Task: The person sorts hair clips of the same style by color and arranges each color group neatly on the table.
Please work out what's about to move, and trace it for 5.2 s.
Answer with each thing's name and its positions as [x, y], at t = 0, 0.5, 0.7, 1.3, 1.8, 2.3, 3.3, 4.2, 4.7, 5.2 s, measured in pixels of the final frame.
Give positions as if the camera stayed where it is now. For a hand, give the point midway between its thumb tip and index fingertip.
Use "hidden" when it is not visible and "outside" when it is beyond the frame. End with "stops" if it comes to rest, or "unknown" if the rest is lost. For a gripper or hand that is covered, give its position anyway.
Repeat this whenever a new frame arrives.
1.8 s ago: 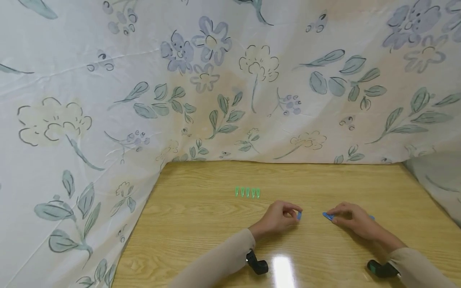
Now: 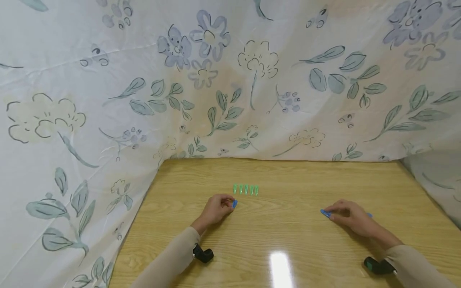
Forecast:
blue hair clip: [326, 214] [326, 213] [326, 212] [324, 213] [324, 208] [323, 205] [281, 207] [244, 204] [239, 203] [240, 204]
right hand: [330, 215] [329, 215] [330, 213] [330, 217] [329, 211] [325, 203] [282, 208] [244, 205] [239, 205] [240, 206]

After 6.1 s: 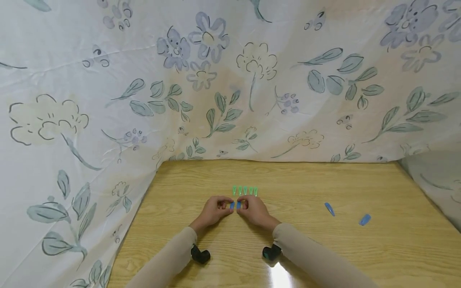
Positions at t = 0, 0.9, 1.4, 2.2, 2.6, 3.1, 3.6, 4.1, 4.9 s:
right hand: [238, 207] [240, 208] [255, 206] [290, 198] [310, 197] [328, 198] [333, 206] [330, 207] [326, 209]

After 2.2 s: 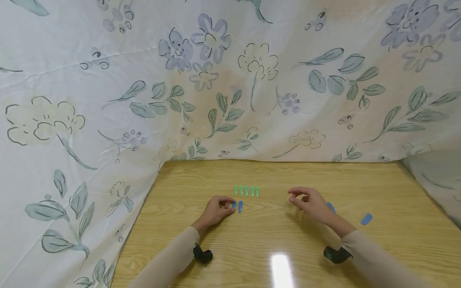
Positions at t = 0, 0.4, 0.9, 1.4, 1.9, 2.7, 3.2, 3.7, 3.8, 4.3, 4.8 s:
blue hair clip: [331, 207] [331, 207] [331, 207] [331, 207] [330, 206] [327, 207] [316, 202] [299, 201] [295, 201] [281, 201] [270, 202]
right hand: [291, 197] [312, 196] [329, 198] [334, 206] [332, 207] [327, 208] [317, 203] [301, 201] [298, 201] [283, 202] [271, 204]

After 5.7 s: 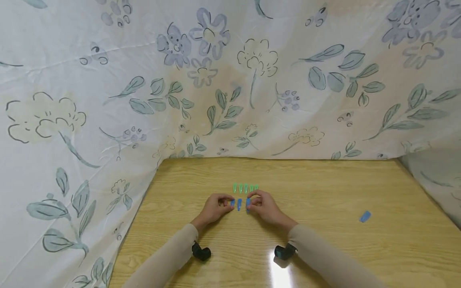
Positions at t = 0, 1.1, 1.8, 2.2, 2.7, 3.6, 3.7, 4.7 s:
right hand: [249, 204] [245, 205] [246, 203] [249, 202] [256, 203] [287, 203] [291, 202] [334, 207]

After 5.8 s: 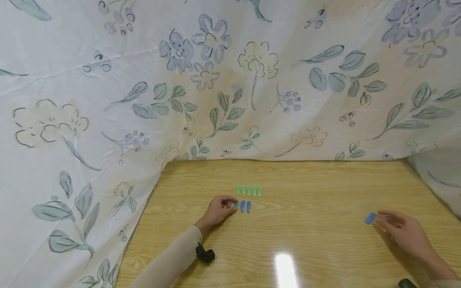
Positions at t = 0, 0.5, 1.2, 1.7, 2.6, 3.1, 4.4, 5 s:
blue hair clip: [370, 218] [371, 216] [370, 215] [369, 216] [356, 209] [331, 204] [286, 204] [269, 206]
right hand: [380, 217] [374, 214] [373, 215] [373, 217] [358, 209] [333, 203] [288, 204] [270, 207]

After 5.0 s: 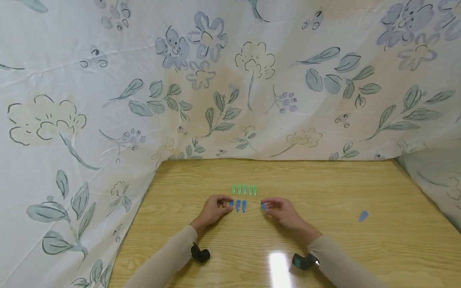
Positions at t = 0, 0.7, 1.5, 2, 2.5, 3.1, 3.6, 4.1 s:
blue hair clip: [264, 206] [252, 207] stops
right hand: [265, 207] [252, 207] [252, 209] [251, 208] [250, 208] [252, 209] [258, 208] [279, 208]

